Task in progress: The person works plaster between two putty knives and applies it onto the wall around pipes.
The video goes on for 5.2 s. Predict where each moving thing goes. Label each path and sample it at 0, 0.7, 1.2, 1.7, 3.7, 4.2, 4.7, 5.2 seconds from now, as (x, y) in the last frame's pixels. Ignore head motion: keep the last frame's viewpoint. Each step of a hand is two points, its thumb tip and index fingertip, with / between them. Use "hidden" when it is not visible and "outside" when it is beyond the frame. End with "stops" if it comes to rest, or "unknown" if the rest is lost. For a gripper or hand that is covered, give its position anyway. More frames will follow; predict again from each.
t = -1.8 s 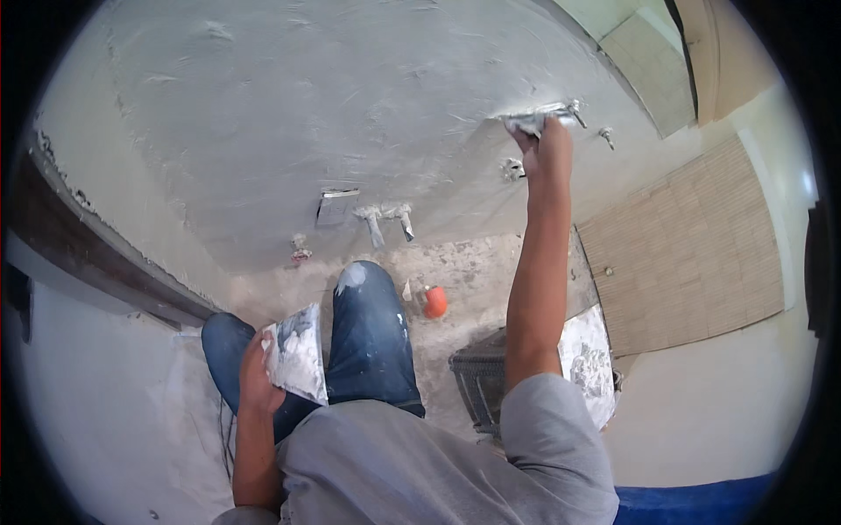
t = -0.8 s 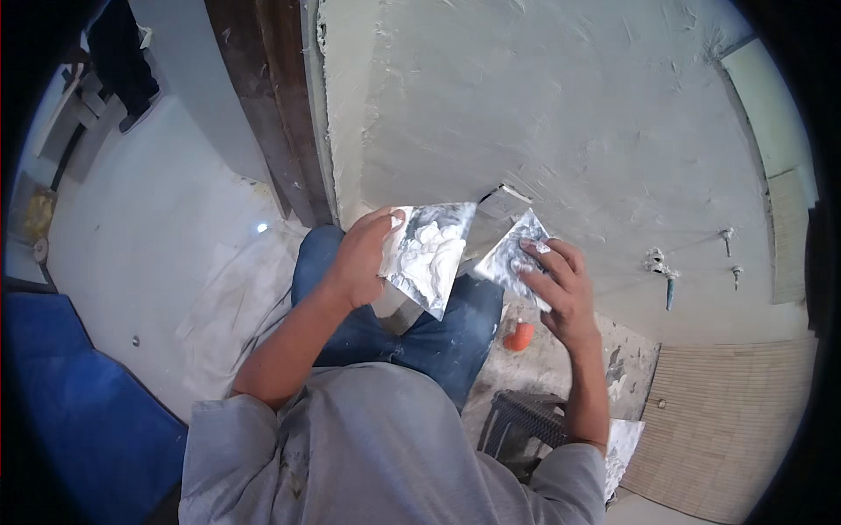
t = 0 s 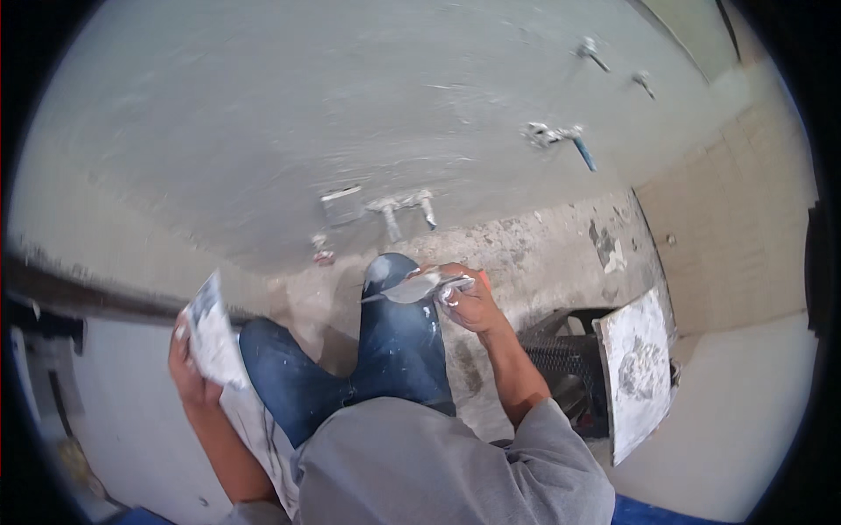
wide metal putty knife heaped with plaster: (214, 335) (126, 342) (121, 338) (123, 328) (116, 343) (114, 354) (119, 349) (260, 321)
metal putty knife smeared with plaster: (413, 287) (507, 245) (483, 235) (474, 234) (493, 189) (466, 229) (510, 169) (422, 246)
left hand: (181, 327)/(195, 303) (112, 328)/(124, 308) (105, 333)/(117, 312) (117, 338)/(127, 305) (105, 332)/(116, 313) (95, 341)/(104, 324) (103, 342)/(111, 327) (226, 318)/(239, 299)
right hand: (443, 296)/(426, 271) (514, 250)/(511, 245) (486, 235)/(486, 234) (473, 235)/(474, 237) (485, 198)/(497, 193) (473, 226)/(464, 225) (498, 169)/(512, 171) (435, 273)/(429, 253)

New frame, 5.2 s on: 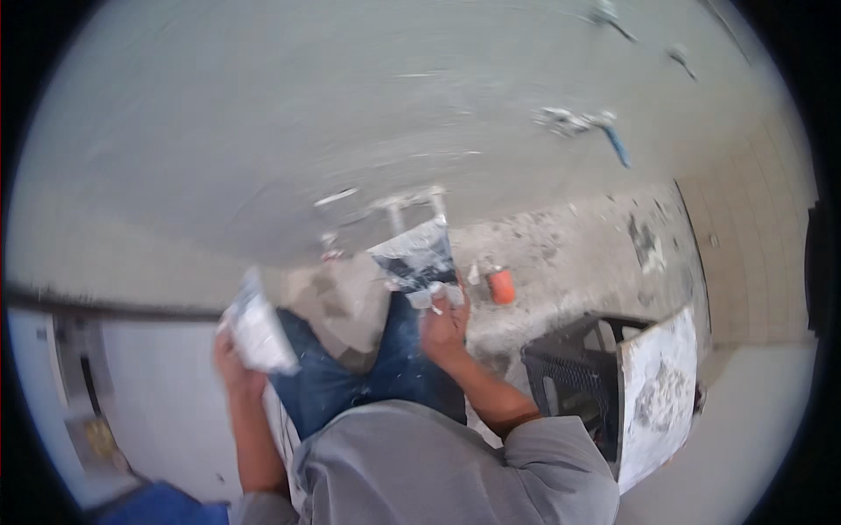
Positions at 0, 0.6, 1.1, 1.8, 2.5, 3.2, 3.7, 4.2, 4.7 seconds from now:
wide metal putty knife heaped with plaster: (260, 328) (274, 327) (276, 348) (176, 353) (333, 300) (297, 353) (297, 366) (281, 374) (288, 335)
metal putty knife smeared with plaster: (418, 257) (331, 297) (284, 359) (422, 264) (349, 247) (342, 289) (344, 299) (333, 301) (286, 377)
left hand: (228, 325)/(240, 306) (239, 325)/(252, 307) (242, 324)/(251, 320) (157, 367)/(159, 347) (297, 288)/(318, 270) (266, 337)/(277, 325) (264, 347)/(271, 340) (249, 354)/(259, 357) (286, 350)/(276, 338)
right hand: (430, 289)/(428, 264) (361, 323)/(332, 318) (321, 376)/(291, 385) (445, 274)/(425, 245) (361, 232)/(327, 235) (353, 266)/(318, 269) (335, 268)/(320, 279) (338, 288)/(312, 290) (308, 396)/(284, 391)

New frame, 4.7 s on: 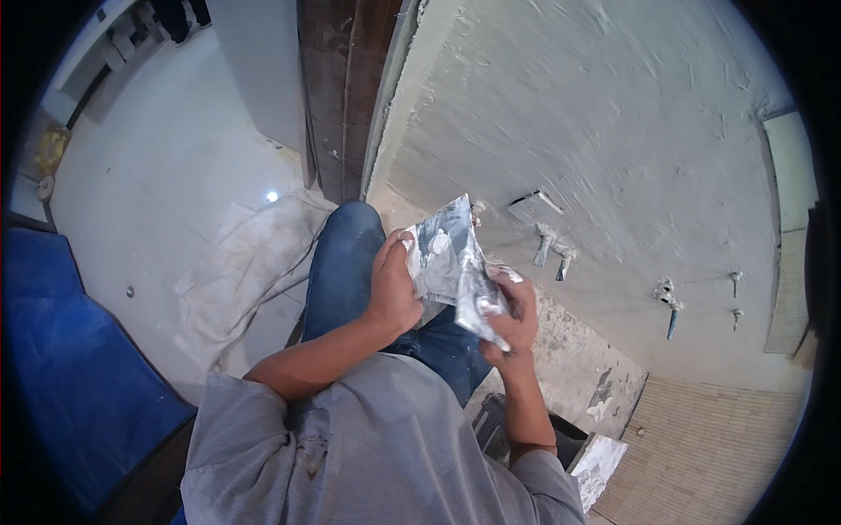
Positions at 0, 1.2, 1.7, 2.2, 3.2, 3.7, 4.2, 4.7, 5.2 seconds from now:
wide metal putty knife heaped with plaster: (440, 252) (445, 276) (443, 295) (418, 265) (409, 193) (226, 96) (301, 19) hidden hidden
metal putty knife smeared with plaster: (480, 297) (563, 300) (541, 298) (524, 290) (555, 272) (574, 329) (558, 319) (571, 311) (602, 311)
left hand: (423, 261)/(422, 244) (417, 235)/(435, 235) (433, 250)/(440, 265) (409, 226)/(420, 215) (377, 155)/(398, 146) (209, 89)/(224, 72) (269, 55)/(292, 44) (302, 38)/(321, 34) (287, 32)/(308, 28)
right hand: (478, 325)/(476, 308) (557, 272)/(549, 292) (529, 277)/(533, 290) (537, 311)/(543, 280) (554, 297)/(558, 271) (573, 340)/(575, 330) (559, 324)/(559, 322) (573, 313)/(567, 315) (597, 314)/(596, 315)

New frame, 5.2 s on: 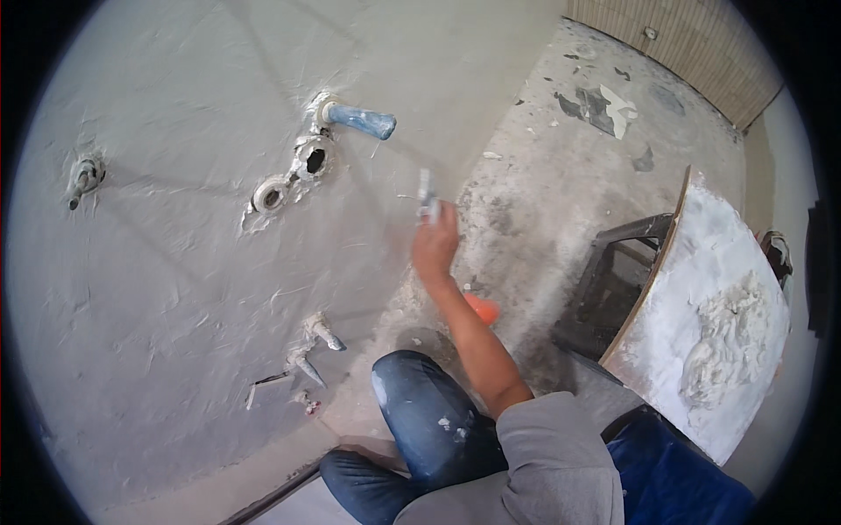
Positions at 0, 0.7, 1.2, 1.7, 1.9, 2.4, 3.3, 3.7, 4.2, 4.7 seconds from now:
metal putty knife smeared with plaster: (427, 197) (430, 129) (462, 218) (389, 167) (378, 207) (421, 238) (430, 245) (439, 240) (323, 276) (414, 271)
right hand: (429, 211)/(435, 206) (426, 145)/(433, 142) (465, 213)/(467, 220) (393, 177)/(402, 165) (384, 229)/(393, 205) (434, 233)/(435, 237) (427, 256)/(435, 251) (433, 240)/(433, 243) (323, 289)/(328, 259) (414, 272)/(418, 274)

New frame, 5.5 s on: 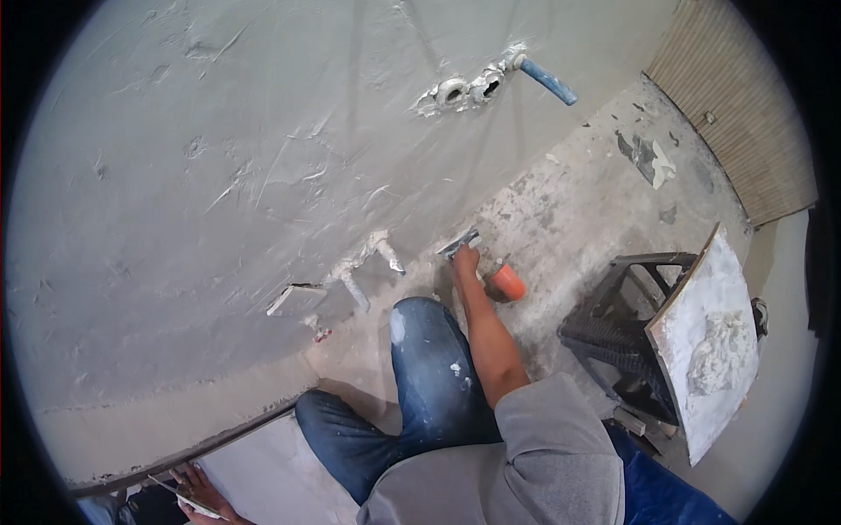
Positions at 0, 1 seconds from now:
metal putty knife smeared with plaster: (459, 243) (440, 210)
right hand: (468, 244)/(463, 246) (434, 239)/(447, 217)

